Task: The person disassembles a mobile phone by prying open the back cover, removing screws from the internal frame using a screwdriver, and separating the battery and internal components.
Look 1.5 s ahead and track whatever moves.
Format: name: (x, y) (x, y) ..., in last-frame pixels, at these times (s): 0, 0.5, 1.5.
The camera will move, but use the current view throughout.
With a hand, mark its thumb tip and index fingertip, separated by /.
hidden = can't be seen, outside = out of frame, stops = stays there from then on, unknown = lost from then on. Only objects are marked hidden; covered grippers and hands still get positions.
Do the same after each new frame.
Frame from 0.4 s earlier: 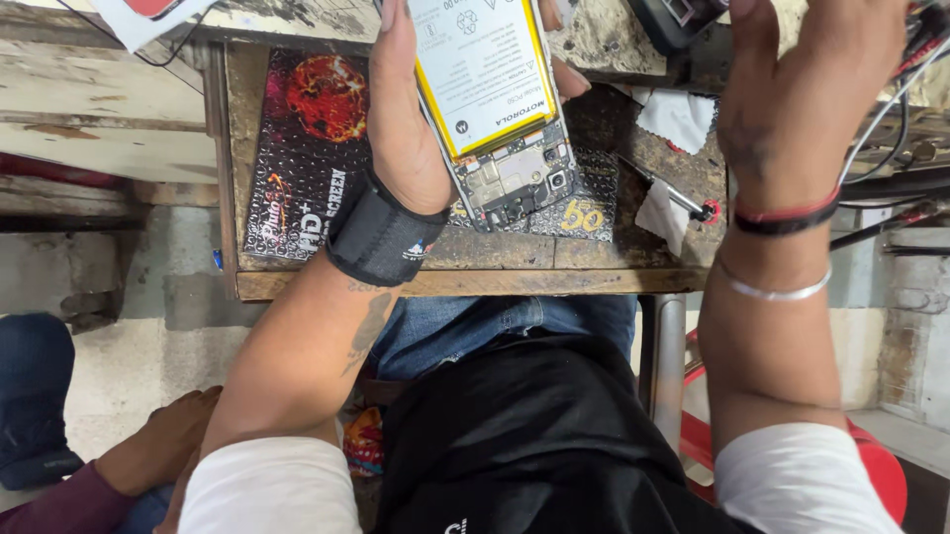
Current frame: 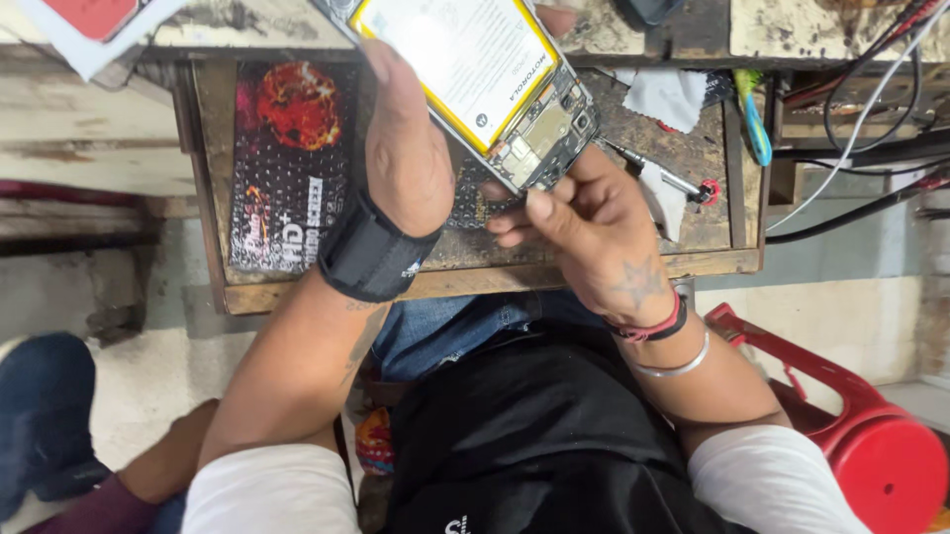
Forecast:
opened Motorola phone with exposed battery: (468, 67) (642, 63) (613, 96)
left hand: (359, 69)/(497, 33) (477, 74)/(605, 79) (548, 111)/(628, 106)
right hand: (542, 195)/(528, 159) outside/(750, 12) (742, 25)/(674, 6)

